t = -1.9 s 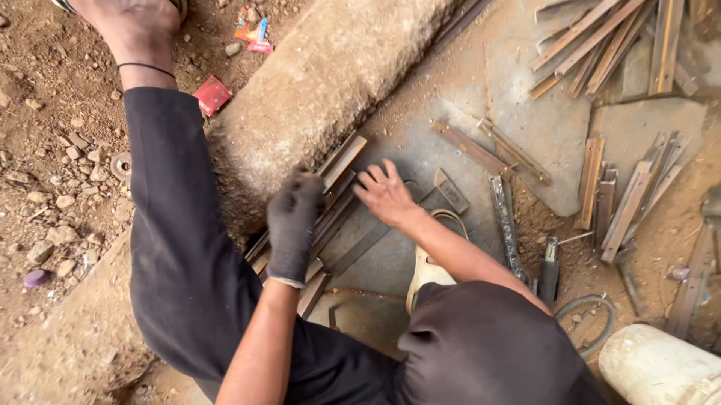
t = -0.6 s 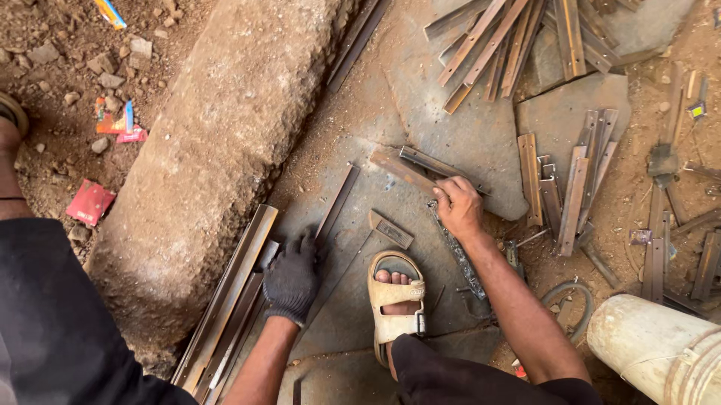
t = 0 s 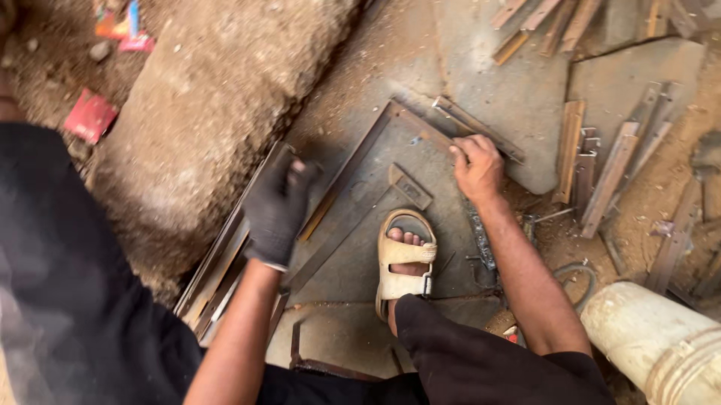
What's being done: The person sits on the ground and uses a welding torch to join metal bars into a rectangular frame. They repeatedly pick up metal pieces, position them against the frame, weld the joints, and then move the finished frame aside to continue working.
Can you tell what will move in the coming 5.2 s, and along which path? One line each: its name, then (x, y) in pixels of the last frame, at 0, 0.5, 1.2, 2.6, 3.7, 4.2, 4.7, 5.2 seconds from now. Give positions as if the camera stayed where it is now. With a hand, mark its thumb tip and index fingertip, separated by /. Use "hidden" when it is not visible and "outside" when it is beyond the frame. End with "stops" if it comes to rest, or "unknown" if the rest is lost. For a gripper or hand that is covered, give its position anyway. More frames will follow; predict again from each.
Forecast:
long rusty angle iron bar: (347, 170) (356, 169) (352, 164) (359, 160) stops
short rusty angle iron bar: (429, 128) (445, 132) (425, 137) (434, 130) (428, 136) stops
left hand: (306, 169)/(299, 161) (338, 215)/(324, 180) (330, 210)/(326, 172) (335, 206)/(329, 175) (334, 209)/(327, 174) (337, 205)/(329, 172) stops
right hand: (453, 148)/(456, 142) (468, 150)/(471, 142) (449, 154)/(449, 146) (461, 156)/(462, 148) (456, 159)/(457, 155) stops

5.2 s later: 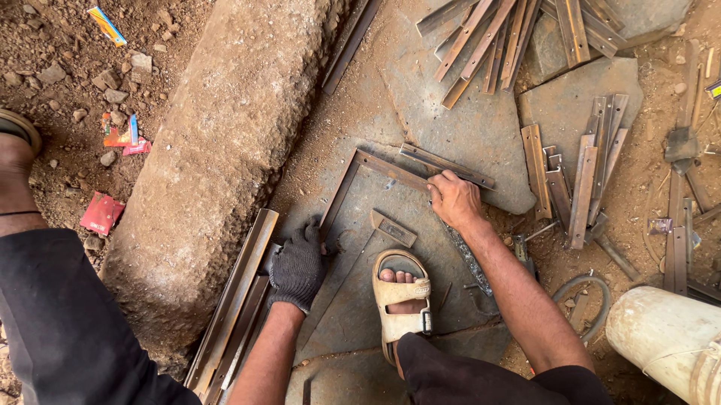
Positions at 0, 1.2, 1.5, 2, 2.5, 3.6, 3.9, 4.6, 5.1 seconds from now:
welding electrode holder with cable: (524, 255) (524, 255) (524, 255) (524, 255) (524, 255) (524, 255) (530, 265) (553, 265) (521, 248)
weld-spattered metal bar: (467, 253) (467, 253) (467, 253) (467, 253) (467, 249) (465, 235) (473, 244) stops
left hand: (323, 247)/(311, 219) (326, 243)/(315, 214) (328, 243)/(315, 215) (328, 245)/(315, 215) (330, 248)/(315, 220) (340, 251)/(320, 219) (336, 249)/(320, 219) stops
right hand: (430, 187)/(431, 183) (451, 202)/(459, 187) (448, 202)/(456, 188) (465, 208)/(474, 194) (458, 250)/(470, 239) (462, 233)/(482, 221) (519, 272)/(548, 270) (537, 280)/(567, 282) (527, 280)/(527, 260)

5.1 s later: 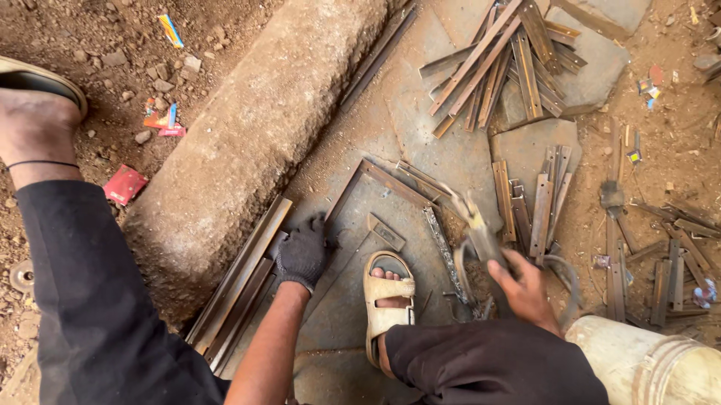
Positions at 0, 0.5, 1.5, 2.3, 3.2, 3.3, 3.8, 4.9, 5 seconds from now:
long rusty angle iron bar: (339, 202) (336, 199) (333, 199) (335, 199) (336, 199) (336, 198) (337, 202) (355, 188) (364, 178)
welding electrode holder with cable: (484, 240) (405, 199) (398, 201) (395, 204) (406, 207) (405, 207) (402, 210) (485, 231) (497, 230)
left hand: (326, 240)/(318, 212) (322, 236)/(317, 212) (321, 234)/(313, 210) (323, 235)/(314, 211) (321, 234)/(315, 211) (321, 234)/(315, 211) (322, 236)/(315, 210) (346, 232)/(331, 199) (365, 225)/(354, 194)
right hand: (490, 263)/(490, 252) (410, 213)/(407, 212) (400, 213)/(402, 211) (399, 220)/(400, 219) (408, 216)/(405, 219) (407, 216)/(406, 219) (403, 227)/(405, 218) (483, 241)/(484, 236) (492, 242)/(493, 237)

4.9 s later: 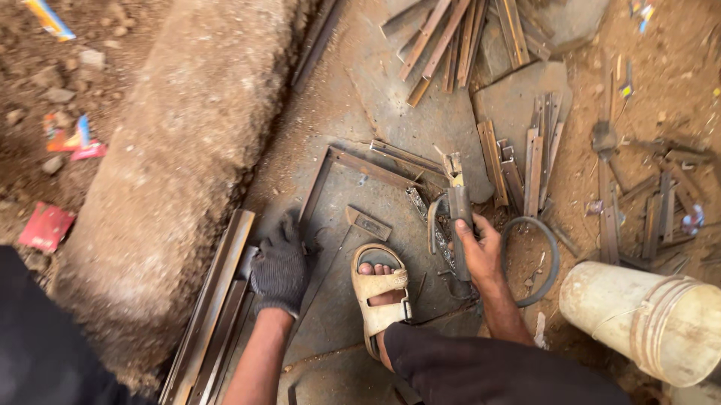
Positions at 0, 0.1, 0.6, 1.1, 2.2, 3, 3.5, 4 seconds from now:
short rusty angle iron bar: (375, 170) (375, 170) (354, 172) (353, 174) (353, 172) stops
welding electrode holder with cable: (461, 211) (473, 209) (481, 228) (476, 226) (464, 230) (441, 209) (455, 138) (435, 158)
left hand: (313, 243)/(290, 211) (333, 232)/(314, 201) (381, 183)/(383, 157) (377, 182)/(378, 161) (377, 184)/(376, 161) (299, 223)/(279, 206) (293, 229)/(281, 211) (288, 232)/(282, 211)
right hand: (460, 222)/(460, 215) (469, 223)/(469, 215) (479, 245)/(480, 232) (472, 240)/(473, 230) (464, 244)/(464, 233) (444, 225)/(449, 210) (447, 160)/(466, 142) (374, 179)/(370, 169)

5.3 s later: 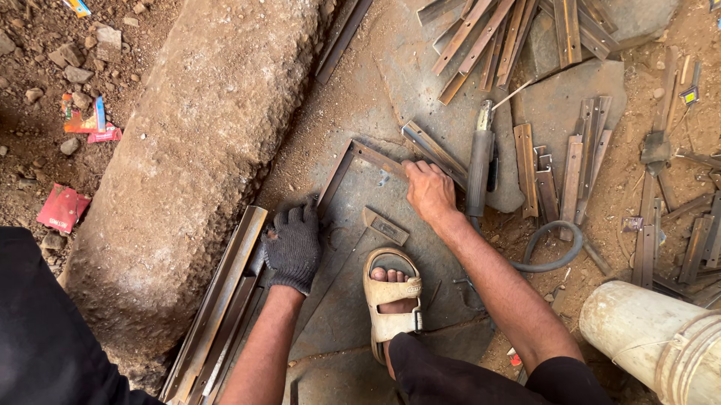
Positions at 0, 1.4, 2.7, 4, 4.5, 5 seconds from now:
welding electrode holder with cable: (479, 162) (498, 175) (409, 204) (413, 211) (414, 203) (412, 202)
left hand: (321, 226)/(308, 197) (317, 236)/(305, 207) (316, 239)/(305, 209) (322, 235)/(304, 219) (309, 236)/(307, 210) (315, 236)/(303, 207)
right hand: (413, 178)/(407, 162) (490, 198)/(503, 174) (408, 201)/(401, 202) stops

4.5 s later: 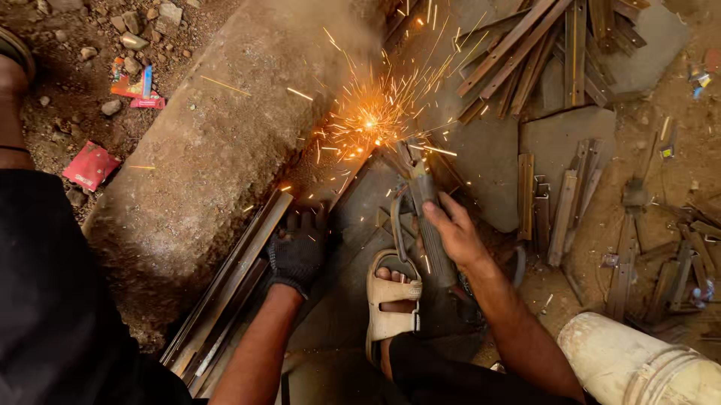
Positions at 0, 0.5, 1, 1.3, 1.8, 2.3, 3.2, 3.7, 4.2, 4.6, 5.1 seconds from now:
long rusty angle iron bar: (346, 187) (349, 188) (341, 202) (349, 189) (350, 189) (349, 190) (352, 232) (339, 256) (336, 218) (339, 212) (340, 209)
welding electrode holder with cable: (428, 210) (426, 210) (426, 221) (426, 207) (426, 210) (425, 211) (518, 251) (513, 256) stops
metal try square: (372, 230) (372, 230) (372, 230) (372, 230) (372, 230) (372, 230) (372, 230) (372, 230) (373, 221) (375, 187) (375, 185)
left hand: (319, 232)/(320, 207) (326, 233)/(319, 204) (324, 232)/(319, 205) (324, 235)/(320, 205) (334, 235)/(321, 205) (331, 238)/(322, 206) (326, 289)/(305, 251) (319, 320)/(291, 284) (309, 293)/(290, 275) (301, 278)/(291, 271) (299, 273)/(291, 272)
right hand: (426, 206)/(419, 202) (424, 207)/(416, 207) (425, 205)/(415, 204) (427, 204)/(417, 204) (423, 203)/(415, 203) (423, 202)/(413, 205) (504, 267)/(526, 258) (438, 249)/(445, 237) (392, 236)/(401, 217) (396, 196)/(405, 178) (392, 191)/(404, 183)

